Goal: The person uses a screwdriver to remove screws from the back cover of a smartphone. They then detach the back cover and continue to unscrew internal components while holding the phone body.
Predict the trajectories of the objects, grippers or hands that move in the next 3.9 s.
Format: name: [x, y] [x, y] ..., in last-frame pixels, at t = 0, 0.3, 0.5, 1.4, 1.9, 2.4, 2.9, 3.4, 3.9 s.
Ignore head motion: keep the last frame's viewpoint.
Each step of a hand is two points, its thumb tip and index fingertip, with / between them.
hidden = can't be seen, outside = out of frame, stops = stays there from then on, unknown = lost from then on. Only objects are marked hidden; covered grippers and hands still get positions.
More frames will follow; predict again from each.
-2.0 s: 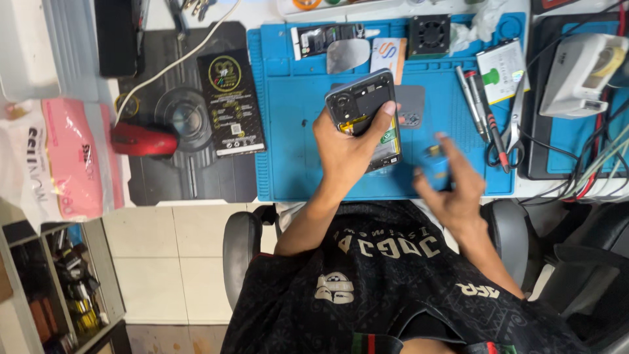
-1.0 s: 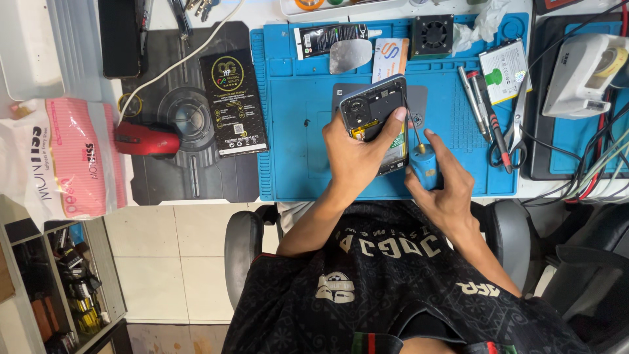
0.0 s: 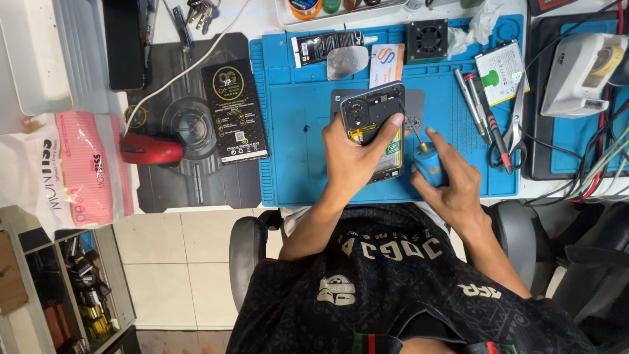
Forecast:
left hand: [399, 117]/[393, 109] [400, 118]/[394, 108] [400, 117]/[393, 107] [381, 106]/[386, 87] [390, 110]/[392, 103] [394, 111]/[386, 96] [398, 113]/[376, 88] stops

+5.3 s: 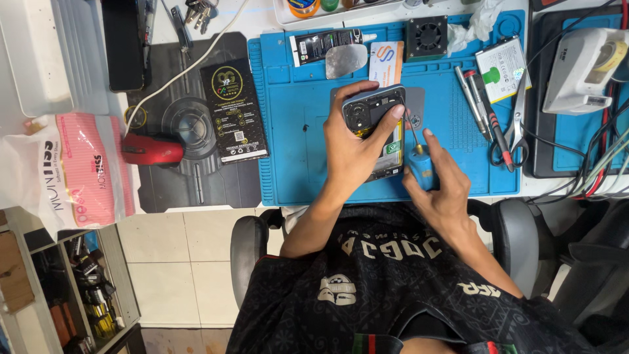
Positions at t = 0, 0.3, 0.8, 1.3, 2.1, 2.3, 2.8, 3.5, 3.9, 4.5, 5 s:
left hand: [398, 109]/[373, 86] [396, 108]/[372, 84] [396, 110]/[373, 87] [400, 112]/[376, 86] [403, 118]/[384, 88] [394, 113]/[373, 84] [399, 113]/[376, 87] [395, 110]/[378, 94] [396, 112]/[392, 106] stops
right hand: [409, 170]/[430, 130] [406, 174]/[426, 136] [403, 175]/[424, 134] [411, 166]/[430, 127] [423, 154]/[445, 116] [430, 156]/[452, 120] [412, 162]/[428, 125] [416, 167]/[434, 132] [403, 173]/[423, 136] [404, 170]/[425, 132] [407, 167]/[428, 130]

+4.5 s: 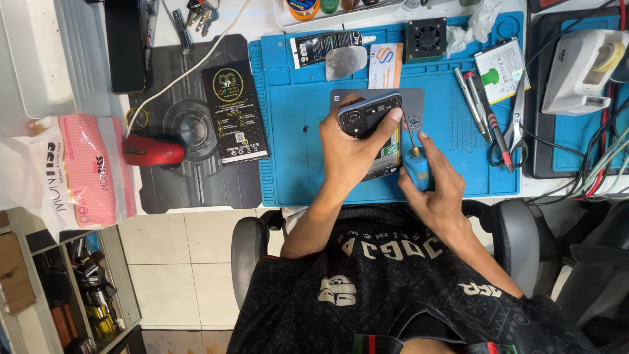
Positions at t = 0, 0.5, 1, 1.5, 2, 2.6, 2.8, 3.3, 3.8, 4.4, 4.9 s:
left hand: [398, 112]/[390, 108] [398, 113]/[392, 111] [394, 112]/[387, 110] [398, 116]/[386, 104] [396, 115]/[382, 100] [394, 113]/[375, 78] [394, 111]/[370, 74] [393, 110]/[375, 85] [398, 114]/[377, 85] [394, 111]/[375, 79] [392, 112]/[372, 75]

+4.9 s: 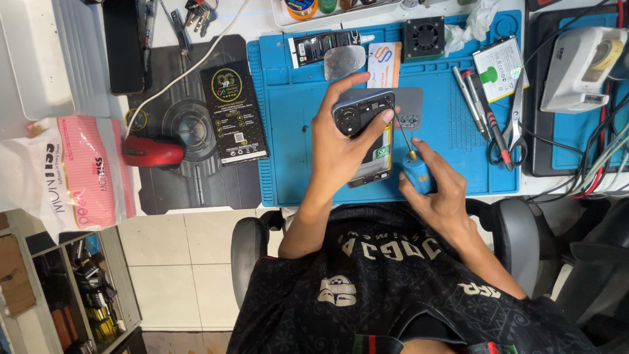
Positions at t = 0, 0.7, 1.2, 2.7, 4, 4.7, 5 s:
left hand: [390, 112]/[370, 76] [394, 110]/[376, 82] [389, 107]/[385, 92] [390, 109]/[373, 83] [392, 113]/[372, 80] [391, 113]/[364, 76] [389, 114]/[365, 76]
right hand: [403, 175]/[416, 139] [396, 179]/[416, 138] [387, 178]/[411, 134] [414, 165]/[431, 124] [413, 166]/[430, 125] [410, 169]/[424, 129] [412, 170]/[423, 129]

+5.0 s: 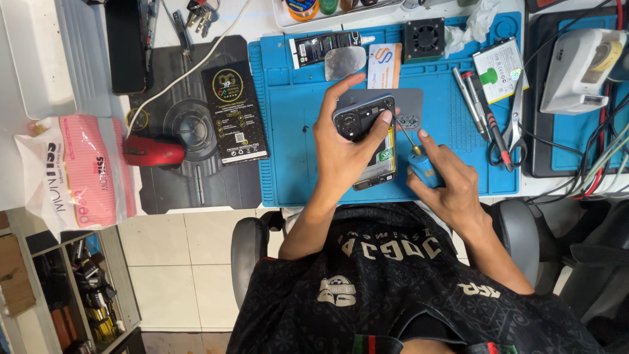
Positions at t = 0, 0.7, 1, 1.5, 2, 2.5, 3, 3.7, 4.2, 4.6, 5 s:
left hand: [389, 115]/[365, 76] [392, 116]/[370, 80] [392, 116]/[371, 81] [392, 114]/[372, 80] [398, 113]/[375, 83] [397, 111]/[374, 84] [397, 111]/[375, 86] [394, 113]/[373, 81] [395, 118]/[375, 78] [392, 113]/[371, 75] [407, 115]/[383, 78]
right hand: [412, 171]/[423, 130] [408, 170]/[423, 129] [408, 169]/[423, 129] [404, 172]/[422, 133] [401, 173]/[426, 131] [398, 178]/[422, 134] [400, 172]/[423, 130] [413, 164]/[427, 125] [421, 160]/[439, 120] [420, 171]/[432, 133] [419, 170]/[437, 130]

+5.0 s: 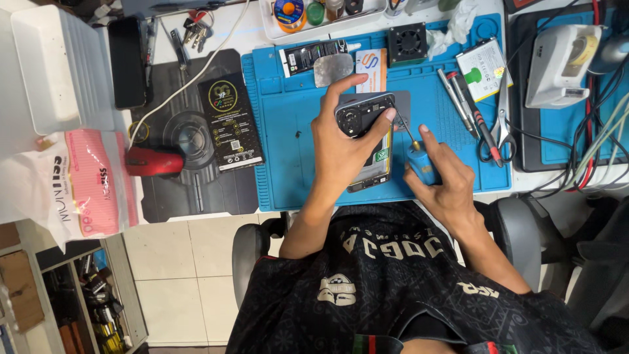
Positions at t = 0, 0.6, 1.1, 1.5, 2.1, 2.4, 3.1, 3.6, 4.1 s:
left hand: [391, 112]/[366, 78] [391, 107]/[358, 70] [382, 101]/[348, 69] [377, 96]/[346, 67] [377, 98]/[347, 70] [376, 96]/[348, 71] [379, 98]/[351, 73] [379, 97]/[350, 67] [378, 101]/[352, 63]
right hand: [410, 166]/[423, 126] [405, 162]/[423, 121] [399, 157]/[416, 116] [399, 152]/[421, 111] [397, 155]/[412, 115] [396, 159]/[409, 118] [397, 155]/[412, 114] [409, 149]/[419, 106] [423, 149]/[428, 103]

